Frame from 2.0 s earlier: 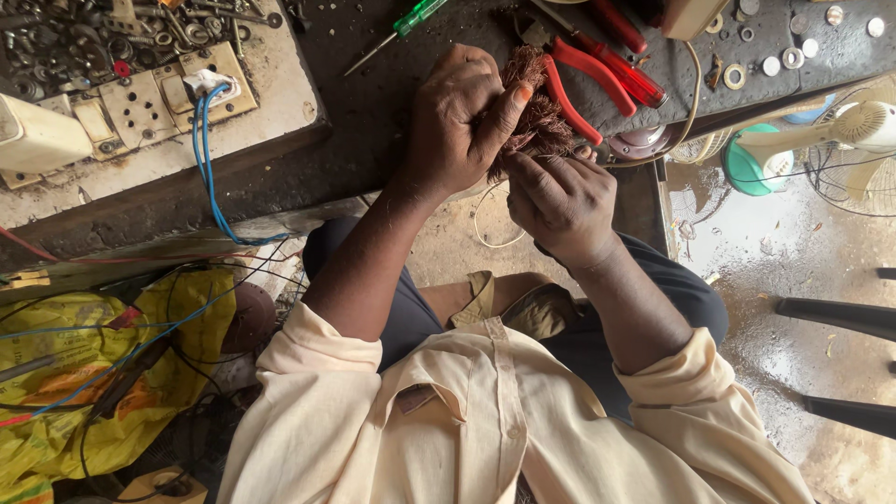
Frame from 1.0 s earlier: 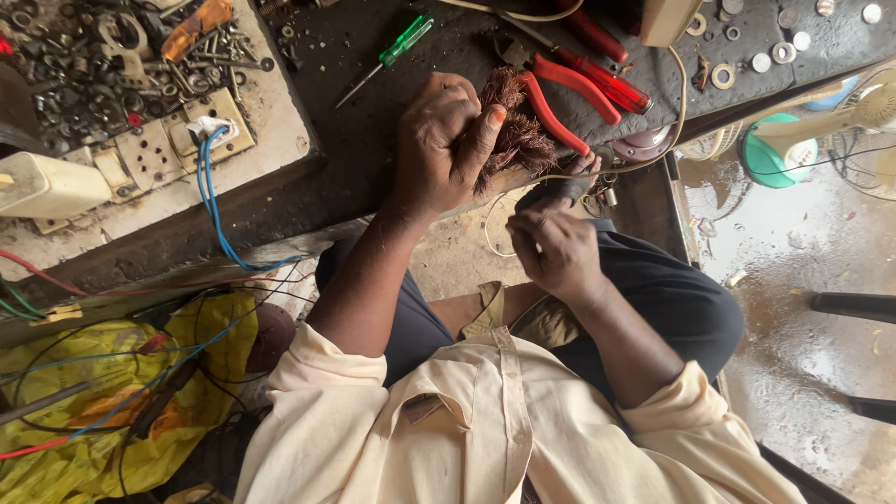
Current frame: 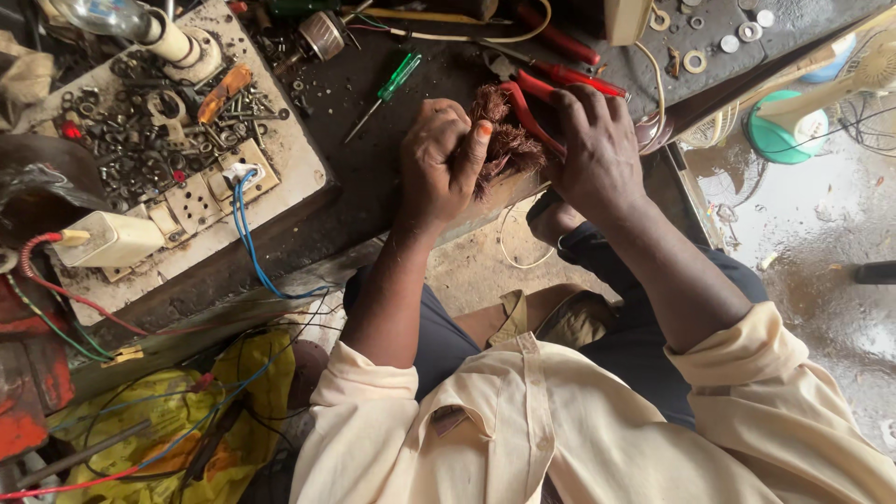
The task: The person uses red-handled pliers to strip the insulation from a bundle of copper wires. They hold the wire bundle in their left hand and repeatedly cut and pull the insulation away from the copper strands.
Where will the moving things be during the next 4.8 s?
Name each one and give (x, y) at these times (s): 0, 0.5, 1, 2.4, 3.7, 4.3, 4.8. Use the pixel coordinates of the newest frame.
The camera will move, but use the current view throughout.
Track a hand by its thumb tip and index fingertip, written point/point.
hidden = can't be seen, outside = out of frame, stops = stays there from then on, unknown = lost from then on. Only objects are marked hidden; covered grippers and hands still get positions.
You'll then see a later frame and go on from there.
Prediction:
red-handled cutting pliers: (539, 98) (542, 150) (547, 259) (536, 224) (498, 214) (535, 234) (523, 230)
left hand: (487, 124)/(468, 149) (487, 123)/(469, 150) (493, 140)/(470, 164) (497, 143)/(475, 168) (478, 124)/(463, 156) (486, 125)/(472, 155) (488, 127)/(472, 158)
right hand: (547, 156)/(558, 89) (550, 181)/(560, 130) (550, 288)/(536, 268) (544, 246)/(538, 259) (490, 235)/(496, 214) (532, 267)/(523, 242) (524, 264)/(518, 229)

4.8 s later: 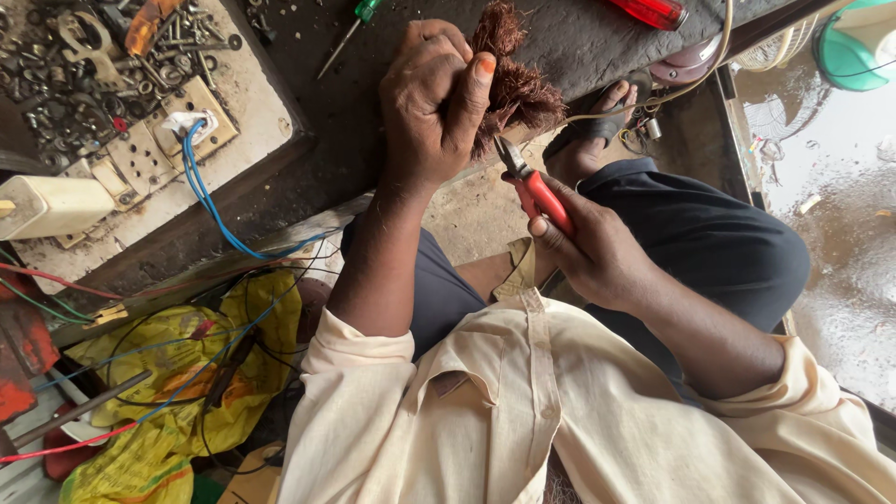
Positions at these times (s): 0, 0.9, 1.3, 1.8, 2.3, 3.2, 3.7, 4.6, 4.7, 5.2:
red-handled cutting pliers: (532, 189) (535, 187) (537, 184) (540, 179) (532, 183) (528, 195) (550, 207) (552, 184) (553, 182) (542, 177)
bundle of copper wires: (508, 81) (505, 90) (507, 92) (505, 92) (510, 92) (520, 83) (517, 88) (515, 95) stops
left hand: (490, 58)/(471, 99) (489, 68)/(469, 108) (491, 68)/(468, 107) (490, 71)/(467, 109) (492, 58)/(460, 104) (496, 42)/(471, 90) (505, 62)/(471, 102) (506, 72)/(468, 114) (504, 71)/(469, 113) (495, 61)/(488, 84)
right hand: (531, 228)/(528, 182) (535, 225)/(529, 180) (539, 222)/(530, 187) (533, 218)/(533, 204) (517, 221)/(507, 186) (511, 227)/(505, 199) (548, 242)/(539, 205) (555, 215)/(550, 185) (556, 212)/(549, 185) (529, 220)/(522, 207)

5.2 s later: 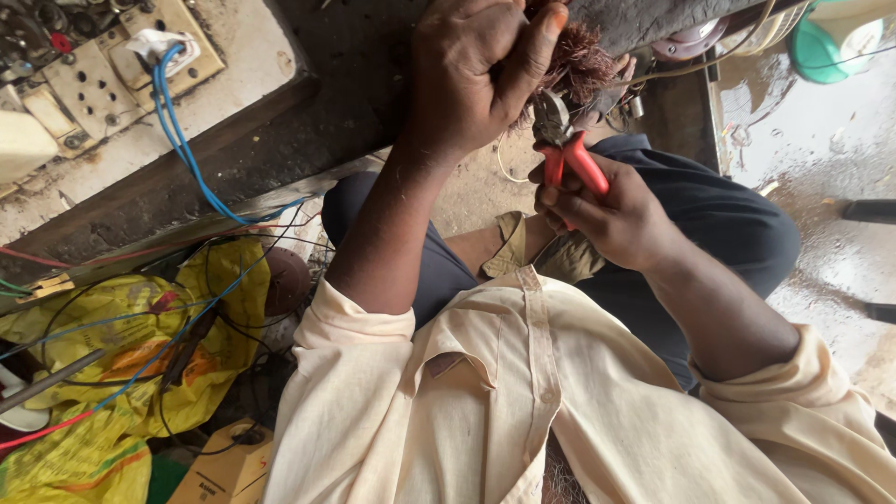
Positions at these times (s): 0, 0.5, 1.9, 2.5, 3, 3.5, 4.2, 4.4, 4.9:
red-handled cutting pliers: (564, 151) (557, 154) (571, 153) (574, 156) (553, 146) (550, 141) (524, 184) (525, 188) (555, 165)
bundle of copper wires: (568, 56) (585, 60) (576, 53) (571, 51) (567, 46) (583, 45) outside (563, 2) (560, 7)
left hand: (558, 8)/(538, 37) (564, 8)/(545, 43) (567, 7)/(519, 59) (560, 13)/(510, 63) outside/(546, 17) outside/(534, 30) outside/(515, 0) outside/(508, 6) outside
right hand: (547, 197)/(539, 183) (533, 187)/(529, 158) (560, 191)/(560, 157) (565, 189)/(553, 186) (525, 190)/(521, 165) (526, 149)/(532, 116) (513, 203)/(509, 170) (513, 209)/(514, 179) (540, 203)/(532, 170)

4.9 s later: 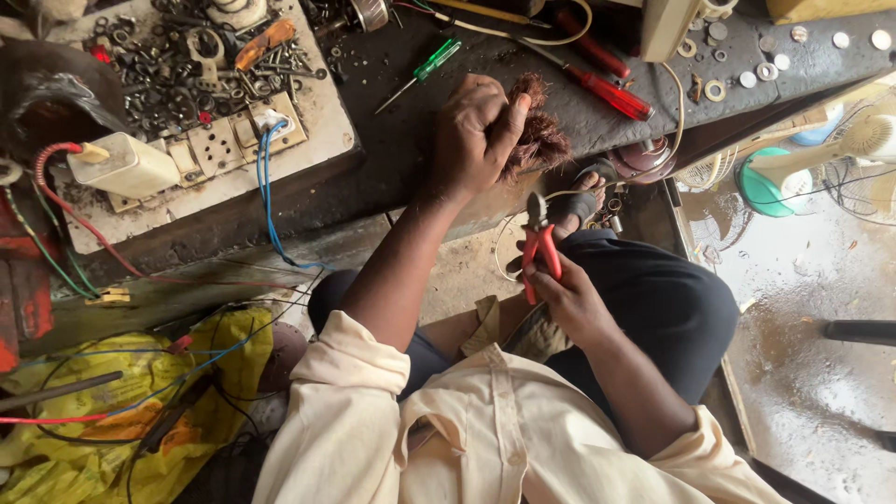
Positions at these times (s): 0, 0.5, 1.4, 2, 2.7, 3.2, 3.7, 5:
red-handled cutting pliers: (539, 242) (534, 229) (538, 214) (533, 222) (524, 225) (515, 213) (528, 211) (519, 212)
left hand: (526, 99)/(504, 126) (524, 102)/(499, 131) (523, 120)/(498, 145) (526, 124)/(500, 147) (526, 114)/(501, 145) (516, 103)/(496, 134) (516, 103)/(500, 140) (518, 96)/(500, 137)
right hand: (528, 270)/(522, 246) (525, 258)/(521, 231) (537, 250)/(534, 241) (521, 257)/(518, 254) (503, 237)/(507, 220) (496, 232)/(500, 211) (511, 230)/(512, 216) (496, 228)/(497, 215)

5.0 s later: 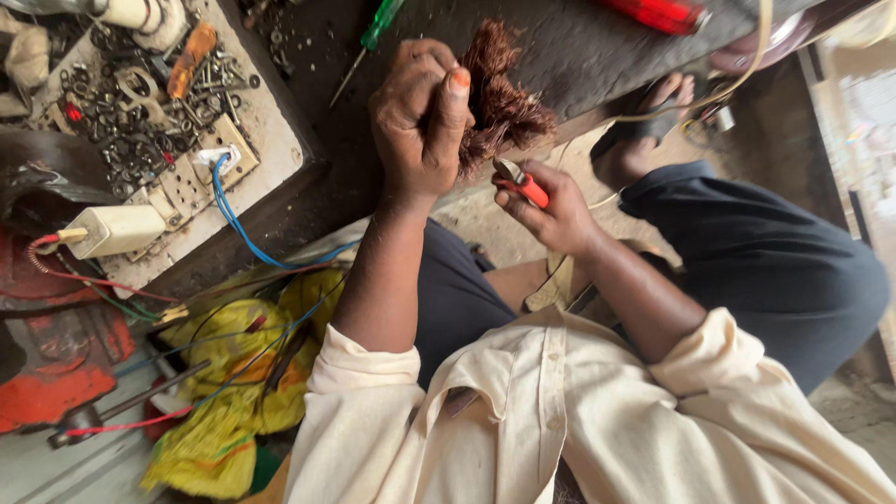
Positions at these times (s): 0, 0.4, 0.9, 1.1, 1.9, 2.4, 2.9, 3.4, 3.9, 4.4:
red-handled cutting pliers: (522, 183) (634, 168) (553, 56) (558, 47) stops
left hand: (463, 69)/(458, 119) (472, 67)/(460, 108) (473, 65)/(460, 93) (479, 57)/(461, 96) (483, 62)/(463, 102) (482, 59)/(462, 99) (477, 60)/(462, 98) (475, 62)/(461, 104) stops
right hand: (501, 202)/(502, 184) (623, 217)/(642, 156) (564, 128)/(565, 82) (513, 192)/(526, 159) (502, 151)/(493, 137) (538, 125)/(535, 111) (516, 183)/(524, 157) (486, 212)/(506, 134) (463, 247)/(481, 155) (491, 213)/(507, 141)

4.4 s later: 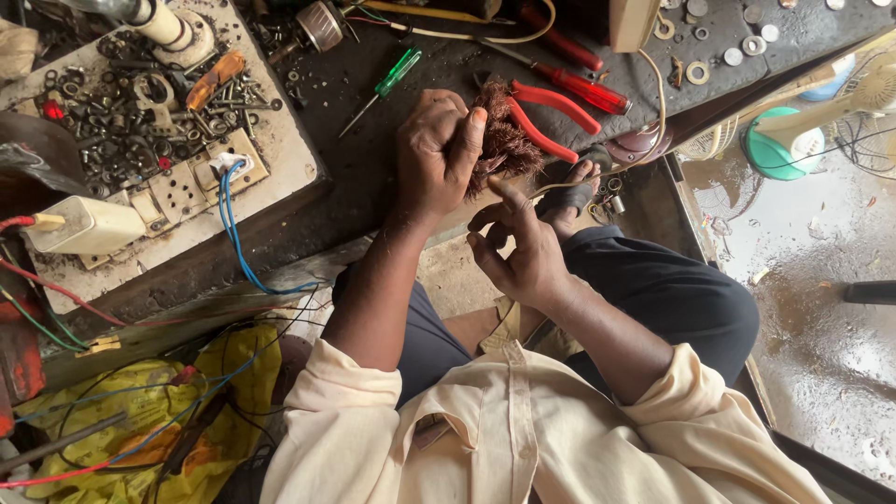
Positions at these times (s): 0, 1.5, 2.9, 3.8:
right hand: (476, 242)/(497, 179) (503, 218)/(493, 173) (508, 217)/(477, 175) (508, 219)/(503, 168)

